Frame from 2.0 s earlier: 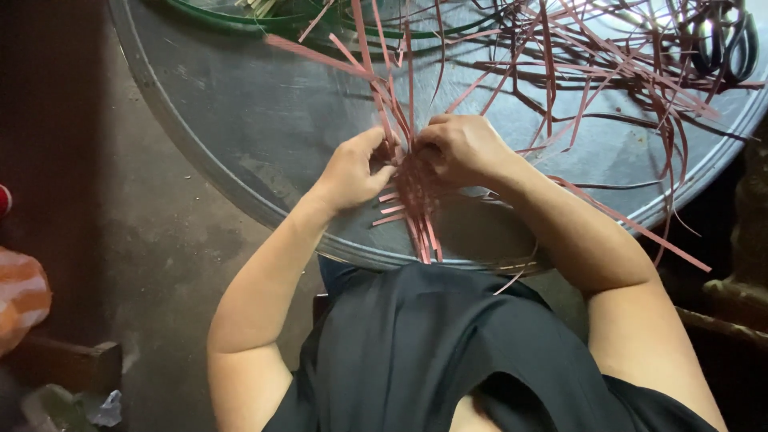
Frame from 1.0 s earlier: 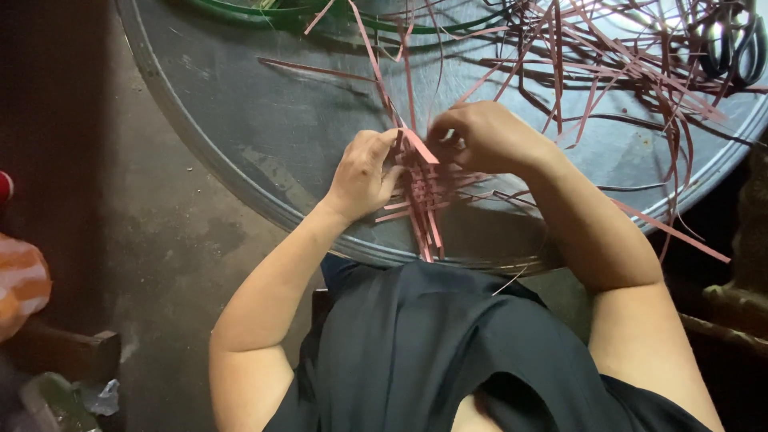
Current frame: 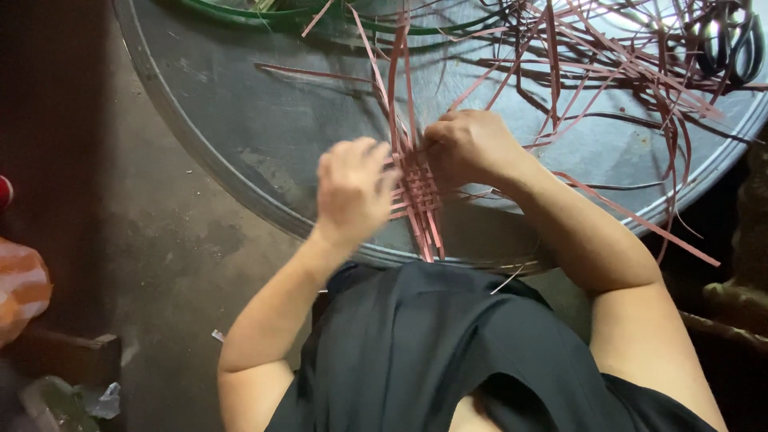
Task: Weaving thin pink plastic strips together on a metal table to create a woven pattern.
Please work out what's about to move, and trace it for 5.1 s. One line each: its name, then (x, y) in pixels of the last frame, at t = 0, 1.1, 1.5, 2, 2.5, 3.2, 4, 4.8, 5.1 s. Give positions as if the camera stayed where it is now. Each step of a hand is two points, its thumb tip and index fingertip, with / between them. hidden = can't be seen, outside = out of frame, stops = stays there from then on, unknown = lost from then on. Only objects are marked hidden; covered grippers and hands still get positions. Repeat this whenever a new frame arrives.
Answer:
left hand: (397, 175)/(386, 143) (416, 204)/(394, 160) (417, 209)/(399, 160) (418, 210)/(400, 158) (415, 211)/(401, 168) (415, 216)/(396, 177) (407, 200)/(389, 173) (407, 199)/(396, 174) (407, 198)/(395, 175)
right hand: (432, 153)/(428, 145) (430, 150)/(431, 142) (427, 180)/(422, 157) (424, 177)/(422, 160) (424, 177)/(422, 162) (429, 172)/(427, 160) (419, 201)/(418, 165) stops

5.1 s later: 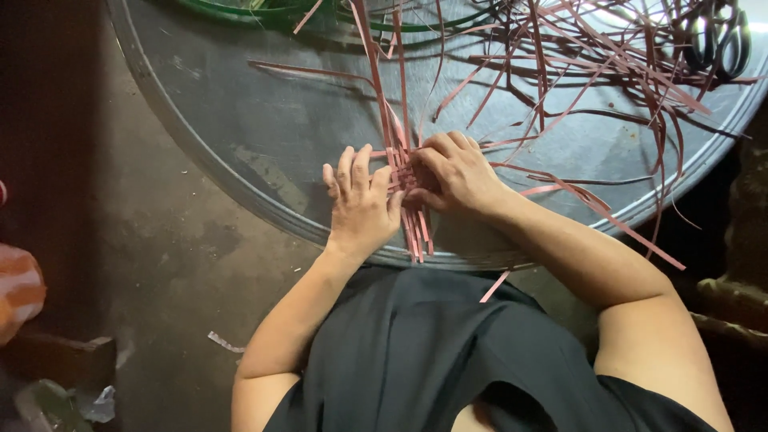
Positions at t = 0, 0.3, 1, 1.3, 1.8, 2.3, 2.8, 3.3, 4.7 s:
woven pink plastic strips: (406, 179) (405, 178) (405, 177) (405, 176) (407, 176) (411, 170) stops
left hand: (399, 194)/(387, 171) (400, 193)/(386, 172) (400, 189)/(384, 171) (400, 189)/(386, 177) (399, 193)/(389, 175) (395, 188)/(387, 171) (400, 182)/(389, 136) (403, 183)/(394, 135) (403, 185)/(400, 146)
right hand: (410, 197)/(413, 161) (410, 199)/(415, 159) (408, 196)/(411, 157) (407, 196)/(410, 157) (414, 205)/(414, 154) (424, 190)/(423, 148) (421, 188)/(422, 130) (412, 189)/(415, 129) (407, 194)/(415, 143)

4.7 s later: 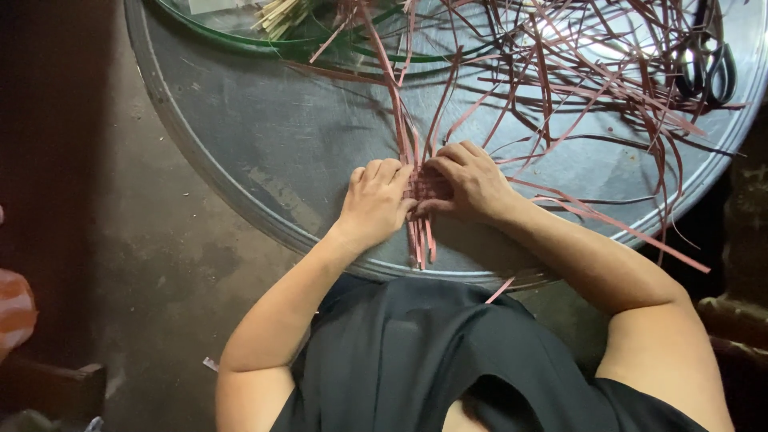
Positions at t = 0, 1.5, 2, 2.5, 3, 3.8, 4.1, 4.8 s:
left hand: (413, 205)/(410, 167) (423, 221)/(419, 177) stops
right hand: (418, 213)/(426, 165) (433, 223)/(421, 158) (438, 227)/(424, 156) (439, 223)/(426, 167) (440, 217)/(429, 169) (430, 216)/(425, 173) (437, 207)/(423, 176) (440, 206)/(422, 175)

